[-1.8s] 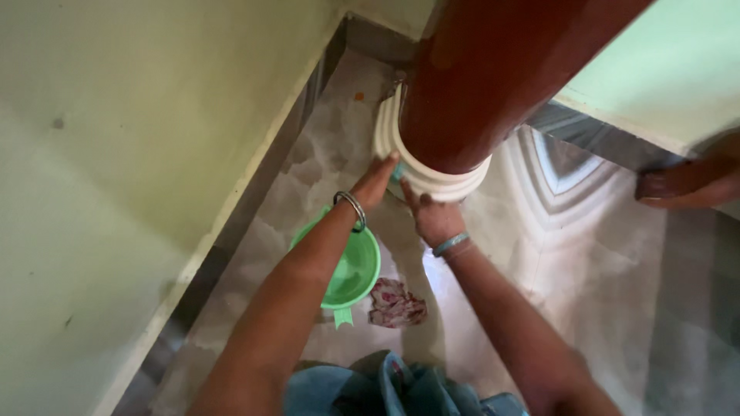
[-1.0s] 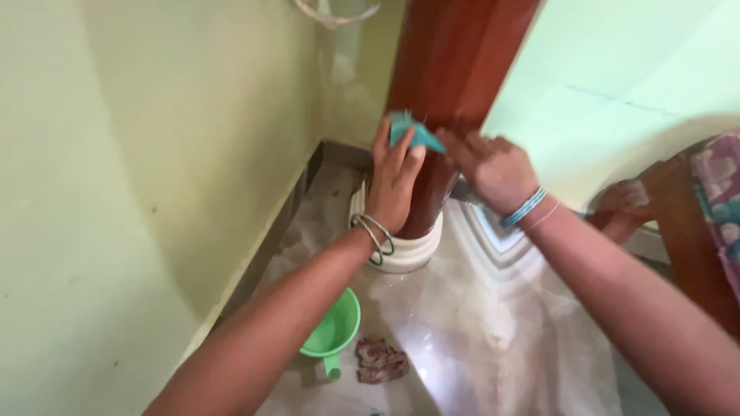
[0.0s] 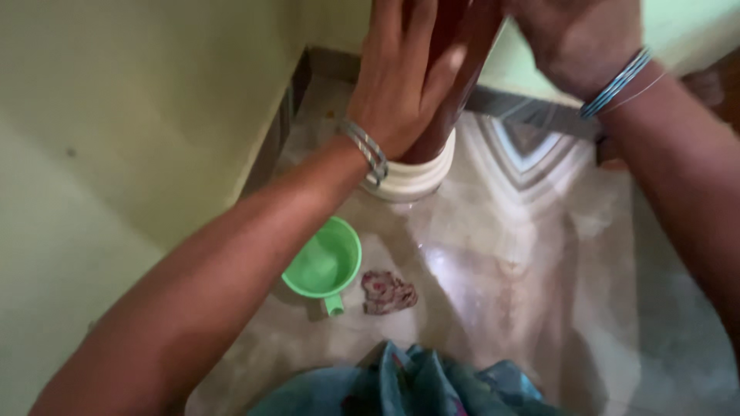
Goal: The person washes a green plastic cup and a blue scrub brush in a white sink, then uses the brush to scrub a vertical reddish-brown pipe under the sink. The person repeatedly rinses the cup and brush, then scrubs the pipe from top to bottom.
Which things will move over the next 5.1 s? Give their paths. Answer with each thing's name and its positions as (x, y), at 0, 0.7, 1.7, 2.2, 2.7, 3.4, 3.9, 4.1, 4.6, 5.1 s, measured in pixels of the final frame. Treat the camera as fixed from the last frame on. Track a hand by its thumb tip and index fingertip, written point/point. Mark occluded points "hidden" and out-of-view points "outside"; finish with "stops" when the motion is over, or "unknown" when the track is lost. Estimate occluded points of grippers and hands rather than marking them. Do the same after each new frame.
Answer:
turquoise scrub brush: hidden (412, 139) (448, 86) (472, 51) (438, 120) hidden outside (478, 57) (447, 101) outside
left hand: (456, 60)/outside (431, 192)/(390, 142) outside (438, 122)/(456, 52) (423, 176)/(420, 127) unknown
right hand: (509, 38)/(494, 24) (448, 147)/(421, 127) outside (512, 62)/(485, 40) (480, 122)/(449, 106) outside outside (467, 87)/(459, 79) (442, 112)/(435, 113) outside

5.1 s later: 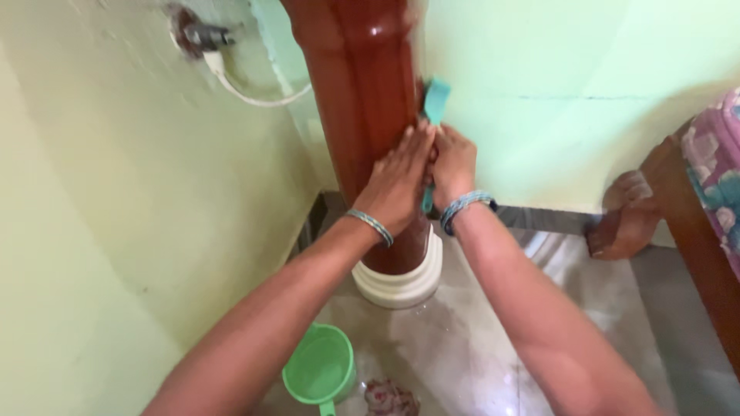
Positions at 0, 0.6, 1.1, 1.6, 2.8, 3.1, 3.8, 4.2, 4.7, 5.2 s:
turquoise scrub brush: (434, 113) (406, 131) (422, 240) (437, 214) (437, 201) (439, 226) (442, 210) (447, 230) (439, 163) (441, 206)
left hand: (415, 174)/(426, 125) (388, 120)/(396, 55) (405, 242)/(412, 208) (412, 256)/(417, 222) (440, 235)/(430, 198) (443, 270)/(432, 235) (455, 258)/(442, 223) (457, 249)/(445, 217) (452, 196)/(439, 171) (449, 230)/(445, 203)
right hand: (433, 128)/(426, 132) (410, 45)/(401, 63) (422, 243)/(419, 248) (435, 225)/(430, 224) (441, 213)/(432, 213) (445, 234)/(438, 232) (449, 217)/(442, 216) (451, 237)/(444, 236) (446, 177)/(434, 181) (443, 219)/(434, 219)

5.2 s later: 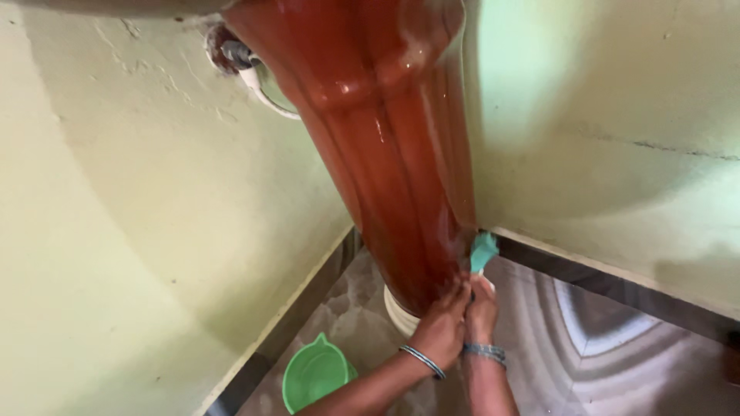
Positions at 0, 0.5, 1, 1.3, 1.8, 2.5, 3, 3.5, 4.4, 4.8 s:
turquoise scrub brush: (479, 261) (469, 160) (447, 206) (454, 196) (444, 19) (448, 42) (466, 74) (426, 108) (364, 134) (531, 26)
left hand: (458, 318)/(465, 279) (456, 265)/(457, 206) (425, 290)/(431, 234) (432, 283)/(433, 230) (454, 206)/(420, 109) (454, 235)/(399, 134) (413, 231)/(353, 150) (401, 238)/(336, 166) (397, 234)/(333, 173) (405, 228)/(343, 166)
right hand: (476, 279)/(466, 274) (473, 188)/(454, 190) (447, 227)/(432, 224) (451, 218)/(437, 222) (450, 51)/(427, 68) (452, 66)/(432, 85) (463, 89)/(448, 108) (441, 130)/(434, 138) (372, 151)/(394, 158) (533, 44)/(524, 68)

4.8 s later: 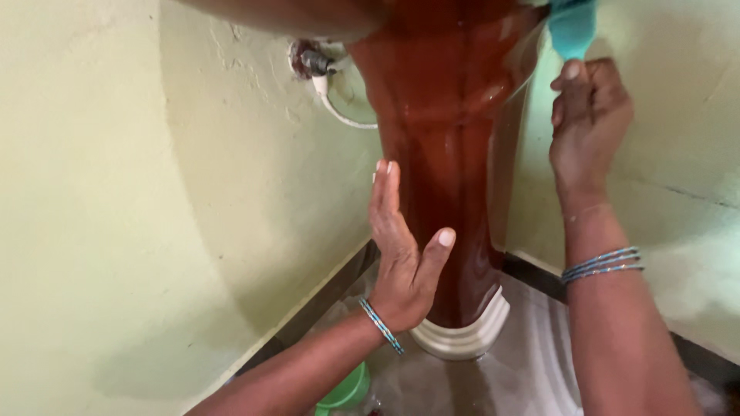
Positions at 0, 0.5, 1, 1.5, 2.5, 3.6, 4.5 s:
turquoise scrub brush: (572, 42) (452, 126) (455, 174) (518, 197) (429, 288) (470, 299) (476, 306)
left hand: (446, 231)/(386, 170) (450, 234)/(392, 172) (460, 244)/(407, 188) (489, 277)/(445, 219) (441, 350)/(435, 301) (438, 317)/(418, 274) (446, 335)/(429, 302)
right hand: (574, 60)/(562, 81) (466, 145)/(471, 152) (479, 188)/(473, 197) (514, 215)/(500, 232) (441, 298)/(440, 309) (470, 304)/(458, 310) (477, 314)/(468, 329)

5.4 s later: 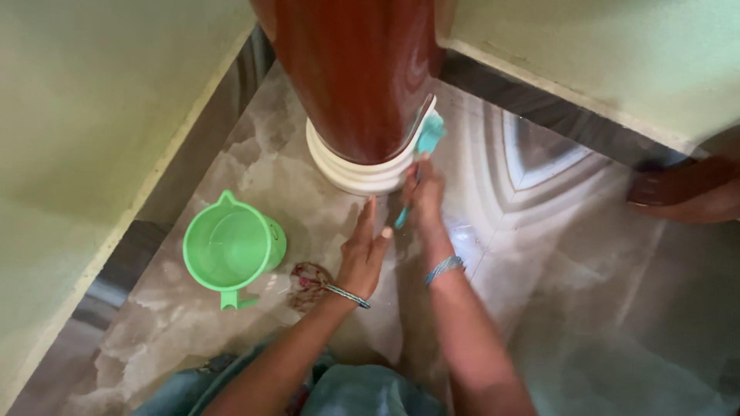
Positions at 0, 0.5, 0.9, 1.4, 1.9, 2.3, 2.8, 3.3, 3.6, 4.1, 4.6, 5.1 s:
turquoise scrub brush: (425, 146) (403, 194) (443, 136) (431, 182) (446, 167) (349, 228) (440, 130) (385, 209) (387, 192) (343, 184) (409, 198) (386, 200)
left hand: (386, 231)/(370, 197) (389, 235)/(380, 209) (390, 239)/(383, 216) (393, 242)/(386, 218) (392, 246)/(383, 223) (380, 245)/(361, 222) (360, 235)/(348, 214) (356, 236)/(349, 219) (349, 237)/(345, 219) (334, 235)/(337, 218) (319, 235)/(325, 219) (361, 236)/(365, 217)
right hand: (426, 157)/(412, 174) (409, 200)/(396, 219) (446, 146)/(437, 162) (433, 188)/(421, 203) (445, 174)/(434, 190) (370, 254)/(369, 254) (442, 154)/(444, 134) (395, 224)/(396, 208) (408, 206)/(397, 190) (359, 194)/(354, 180) (427, 211)/(424, 200) (413, 210)/(400, 196)

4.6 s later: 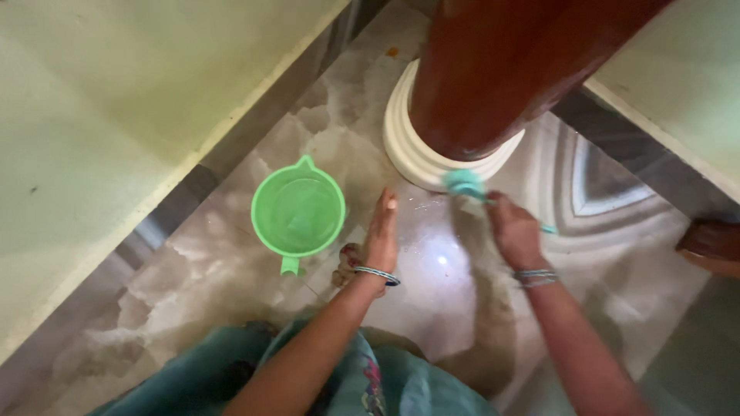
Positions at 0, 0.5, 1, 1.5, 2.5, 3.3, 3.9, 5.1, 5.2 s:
turquoise scrub brush: (475, 191) (458, 187) (478, 203) (461, 207) (463, 174) (518, 236) (486, 216) (410, 205) (406, 185)
left hand: (391, 205)/(386, 191) (425, 215)/(420, 198) (417, 218)/(413, 205) (424, 223)/(417, 208) (426, 142)/(426, 131) (435, 115)/(440, 114) (432, 123)/(421, 134) (426, 122)/(423, 143) (424, 120)/(424, 141)
right hand: (490, 206)/(489, 196) (482, 203)/(474, 186) (504, 221)/(496, 203) (483, 225)/(477, 211) (479, 192)/(480, 185) (525, 259)/(529, 239) (504, 250)/(500, 225) (408, 248)/(411, 210) (403, 240)/(408, 197)

